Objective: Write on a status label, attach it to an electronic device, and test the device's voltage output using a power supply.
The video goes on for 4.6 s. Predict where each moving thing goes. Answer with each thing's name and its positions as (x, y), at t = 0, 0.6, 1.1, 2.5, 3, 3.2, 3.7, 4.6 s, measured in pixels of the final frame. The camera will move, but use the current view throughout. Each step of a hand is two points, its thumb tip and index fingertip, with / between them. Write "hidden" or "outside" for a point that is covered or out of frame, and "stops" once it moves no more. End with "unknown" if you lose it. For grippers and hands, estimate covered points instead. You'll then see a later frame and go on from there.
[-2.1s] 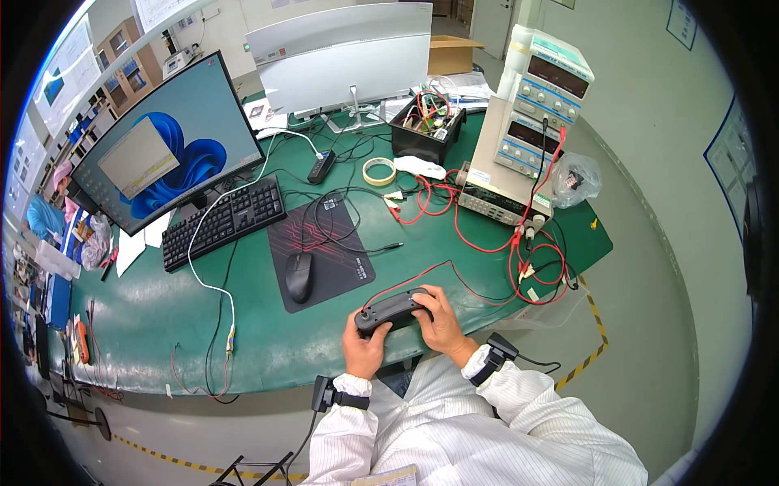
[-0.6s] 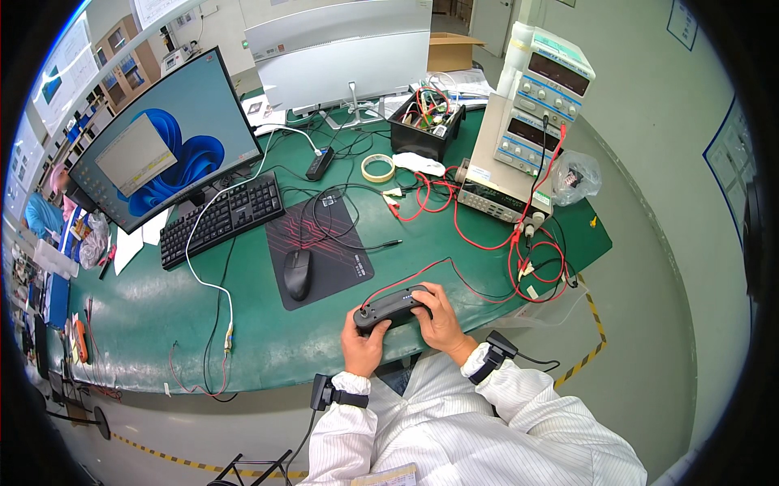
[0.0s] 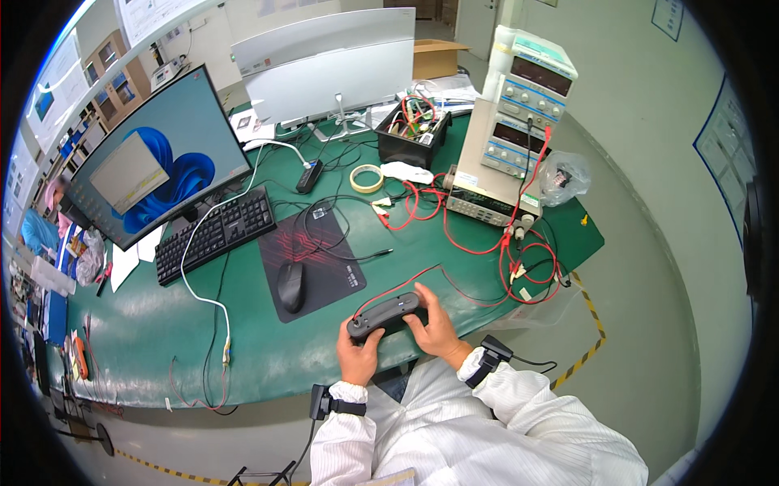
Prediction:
right hand: (405, 317)/(415, 287) (394, 322)/(405, 295) (393, 322)/(403, 296) (394, 321)/(403, 298) (405, 323)/(413, 298) (446, 309)/(449, 294) (444, 242)/(459, 212) (439, 240)/(459, 207)

